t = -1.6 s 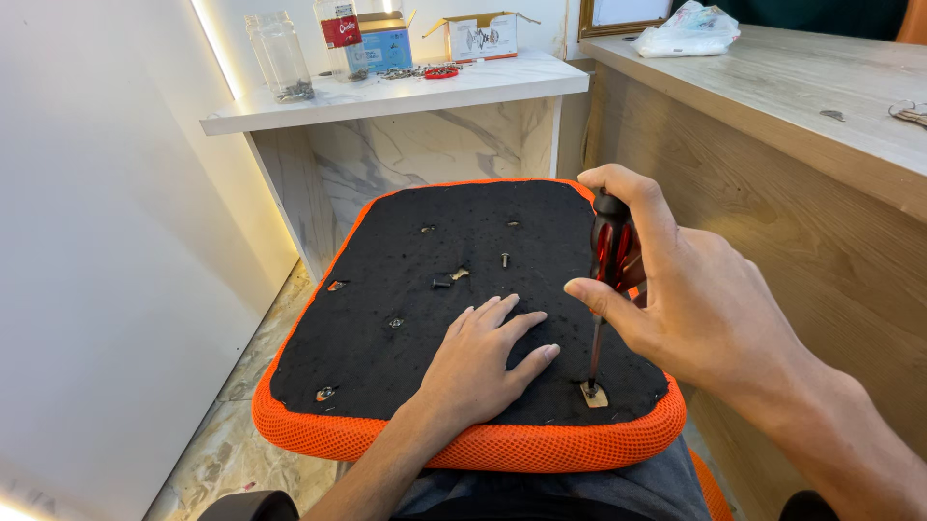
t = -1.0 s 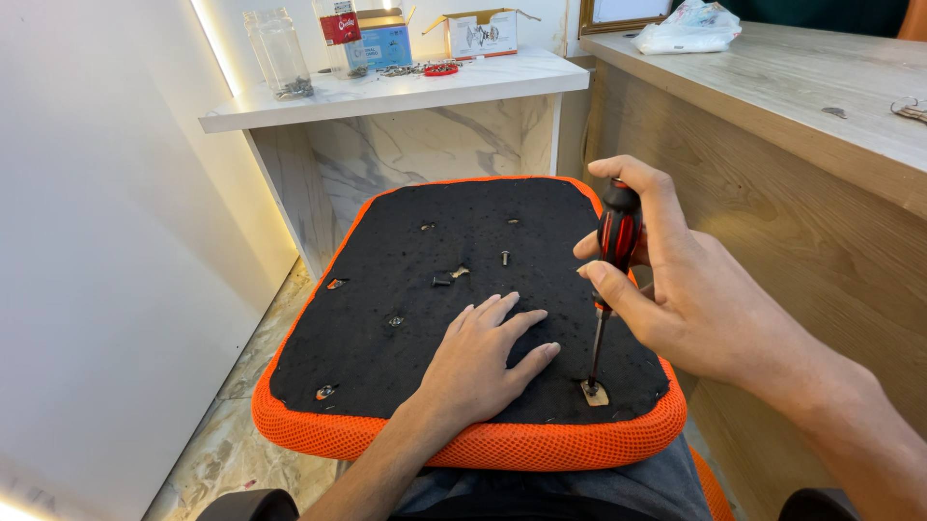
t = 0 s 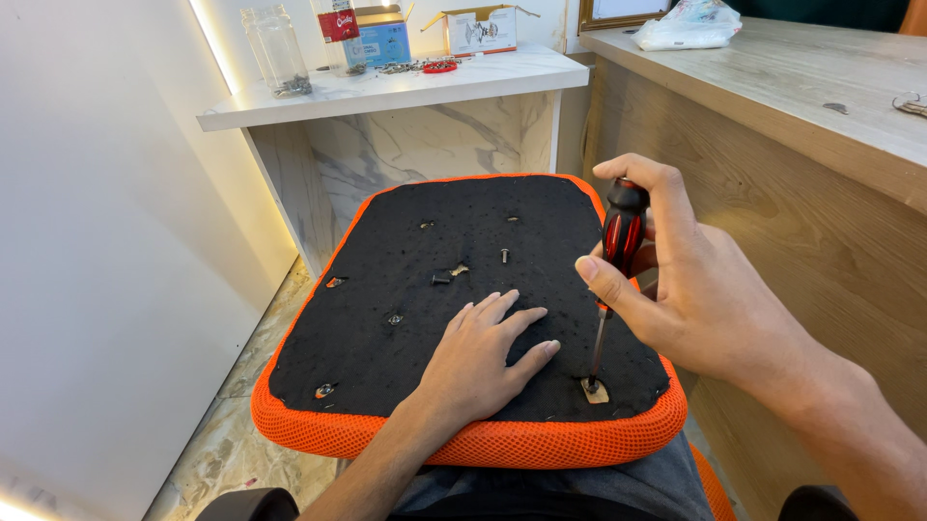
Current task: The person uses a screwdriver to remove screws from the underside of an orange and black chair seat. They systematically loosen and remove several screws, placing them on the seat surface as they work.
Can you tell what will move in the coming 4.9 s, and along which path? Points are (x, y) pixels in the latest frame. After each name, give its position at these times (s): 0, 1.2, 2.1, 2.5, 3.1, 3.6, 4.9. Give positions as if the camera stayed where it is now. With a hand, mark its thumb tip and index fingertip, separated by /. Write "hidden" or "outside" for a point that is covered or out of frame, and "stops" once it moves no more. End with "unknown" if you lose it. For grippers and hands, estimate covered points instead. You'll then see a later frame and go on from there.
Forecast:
right hand: (578, 268)/(614, 176) (590, 266)/(625, 173) (580, 269)/(582, 158) (577, 280)/(587, 171) (578, 264)/(596, 163) (580, 263)/(578, 169) (580, 274)/(611, 175)

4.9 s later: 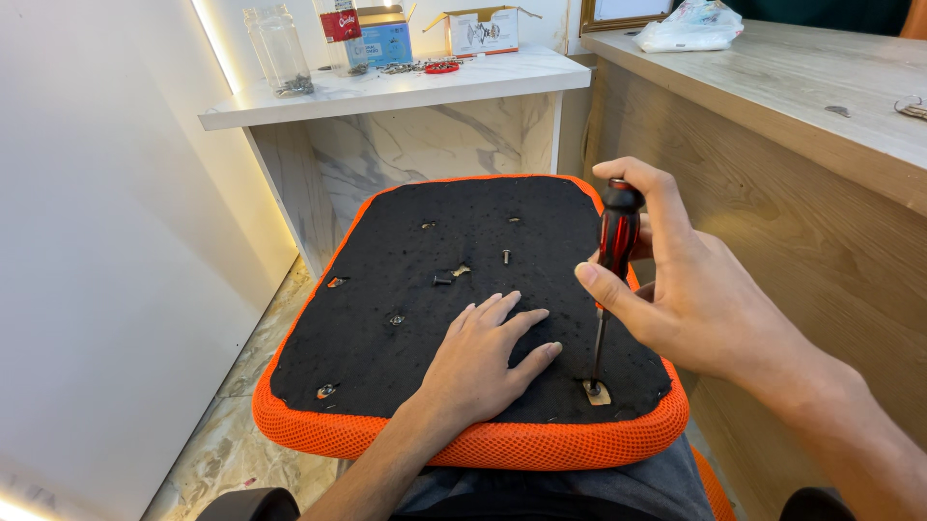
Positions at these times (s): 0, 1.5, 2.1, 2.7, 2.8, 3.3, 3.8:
left hand: (555, 354)/(539, 316) (555, 355)/(538, 317) (581, 406)/(587, 376) (578, 415)/(584, 390) stops
right hand: (582, 275)/(614, 177) (591, 254)/(596, 157) (589, 273)/(610, 183) (578, 267)/(577, 173) (587, 278)/(606, 190) (590, 274)/(608, 188) (593, 251)/(594, 161)

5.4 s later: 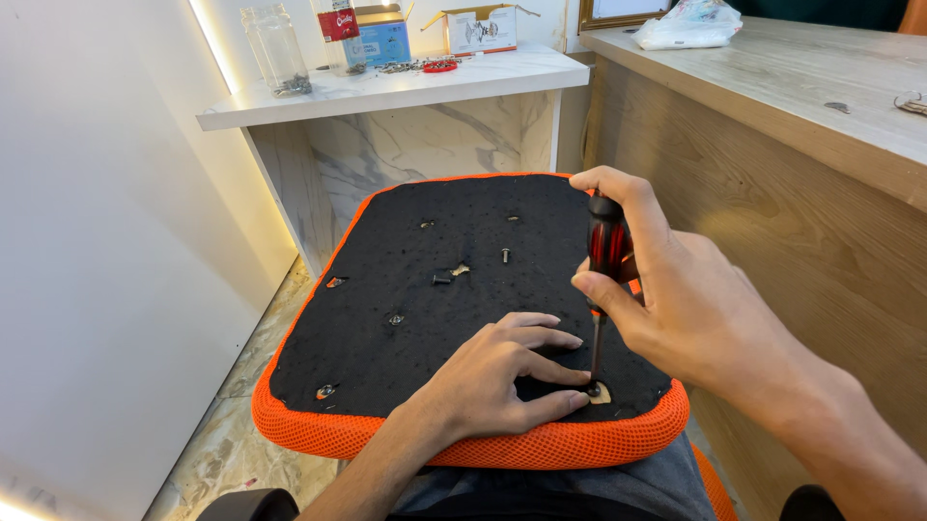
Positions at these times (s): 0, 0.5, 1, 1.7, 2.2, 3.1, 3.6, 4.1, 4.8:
left hand: (575, 408)/(582, 385) (574, 409)/(580, 386) (575, 409)/(582, 385) (565, 374)/(563, 332) stops
right hand: (568, 276)/(578, 170) (602, 295)/(625, 218) (578, 270)/(613, 194) (580, 282)/(599, 188) (572, 280)/(595, 191) (584, 271)/(610, 197) (577, 267)/(613, 195) (578, 272)/(587, 186) (573, 260)/(574, 173)

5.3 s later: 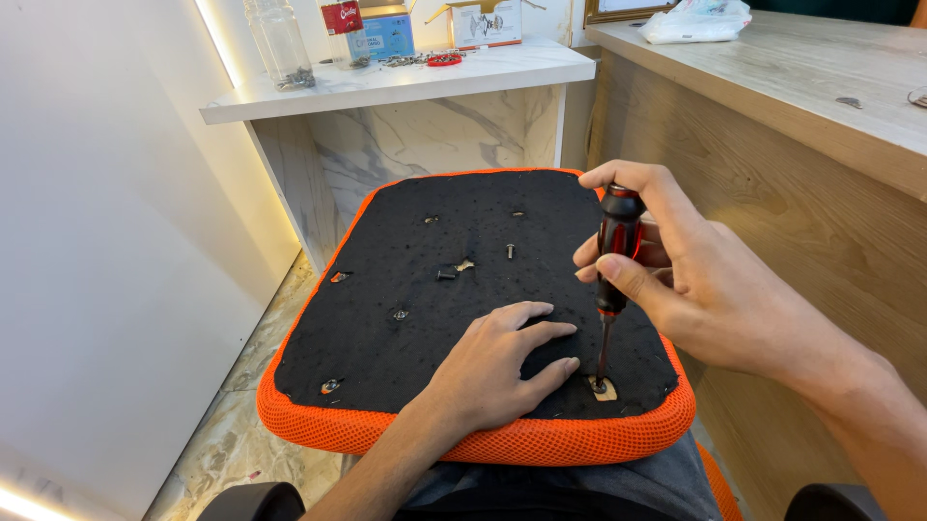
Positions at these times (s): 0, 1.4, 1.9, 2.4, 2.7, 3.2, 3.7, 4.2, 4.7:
red and black screwdriver: (614, 268) (612, 266) (612, 268) (607, 269) (612, 265) (646, 262) (648, 265) (651, 262) (680, 280)
dark metal screw: (600, 386) (587, 383) (588, 384) (587, 381) (576, 382) (582, 383) stops
right hand: (590, 254)/(581, 176) (579, 256)/(588, 171) (589, 263)/(592, 177) (581, 270)/(604, 188) (586, 246)/(592, 161) (633, 244)/(632, 172) (632, 238)/(640, 180) (630, 221)/(641, 169) (728, 170)/(722, 249)

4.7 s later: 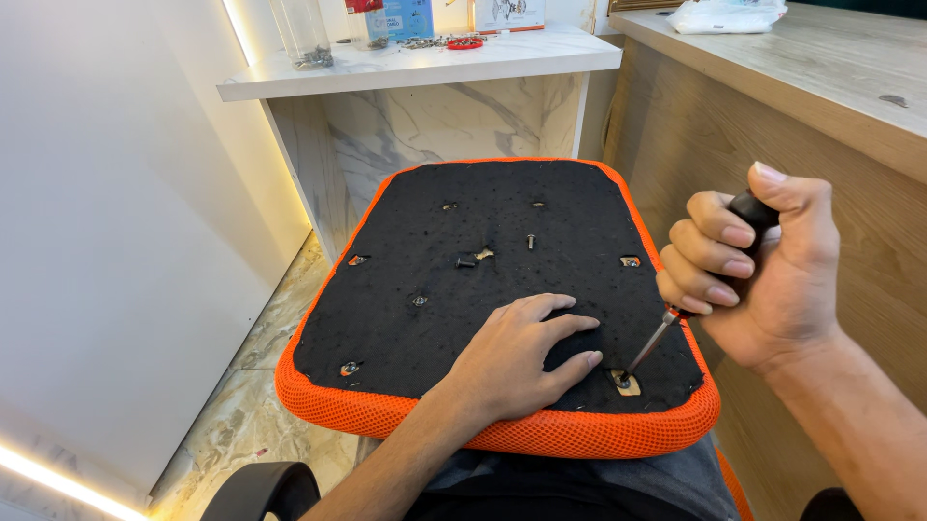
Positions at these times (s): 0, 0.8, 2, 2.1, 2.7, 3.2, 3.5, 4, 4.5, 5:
red and black screwdriver: (710, 275) (675, 284) (648, 288) (633, 306) (649, 299) (666, 304) (685, 309) (705, 343) (702, 283) (737, 275)
orange and black chair seat: (497, 291) (497, 291) (497, 291) (497, 291) (501, 298) (515, 302) (515, 314) (525, 337) (528, 332) (535, 335)
dark metal screw: (623, 381) (623, 380) (717, 437) stops
left hand: (594, 365)/(590, 327) (594, 363)/(591, 326) (557, 327)/(522, 253) (523, 311)/(478, 243) (417, 273)/(358, 246) (406, 288)/(361, 260) (401, 322)/(350, 286) (397, 354)/(341, 321) (473, 347)/(452, 290) (499, 344)/(499, 279)
right hand: (769, 163)/(756, 244) (707, 178)/(674, 261) (632, 271)/(648, 299) (605, 288)/(640, 293) (627, 285)/(633, 304) (649, 290)/(648, 308) (672, 297)/(669, 319) (684, 313)/(697, 345) (697, 237)/(667, 260) (755, 241)/(726, 244)

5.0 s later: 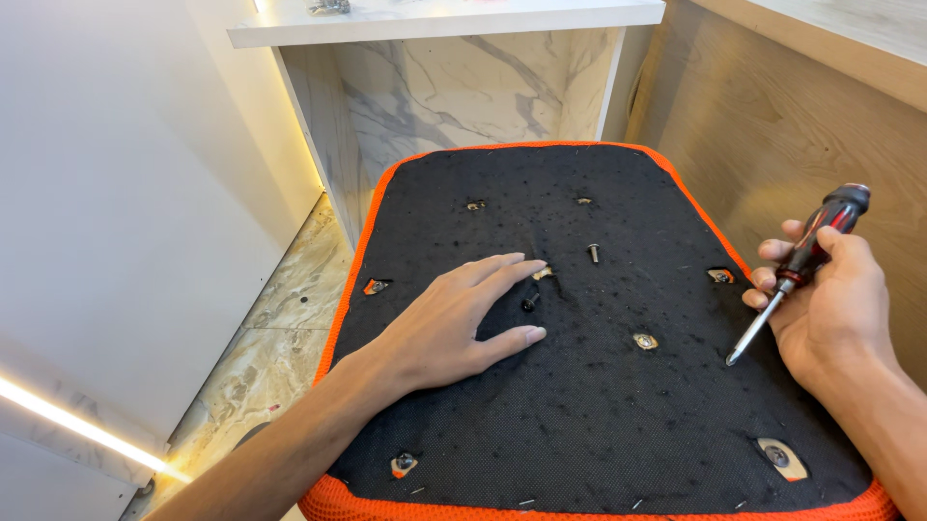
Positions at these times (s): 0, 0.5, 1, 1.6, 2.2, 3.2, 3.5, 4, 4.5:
red and black screwdriver: (801, 266) (807, 225) (768, 167) (781, 166) (782, 164) (773, 176) (796, 170) stops
dark metal screw: (720, 275) (720, 275) (720, 275) (730, 270) (736, 273) stops
left hand: (537, 339)/(537, 265) (681, 309)/(661, 251) (708, 307)/(719, 278) (708, 311)/(719, 283) (705, 309)/(715, 277) (688, 300)/(680, 262) stops
right hand: (828, 230)/(791, 231) (841, 171)/(800, 187) (753, 160)/(810, 50) (754, 153)/(824, 61) (775, 155)/(822, 56) (759, 183)/(817, 85) (782, 163)/(838, 67) (781, 173)/(858, 74) (767, 181)/(848, 85)

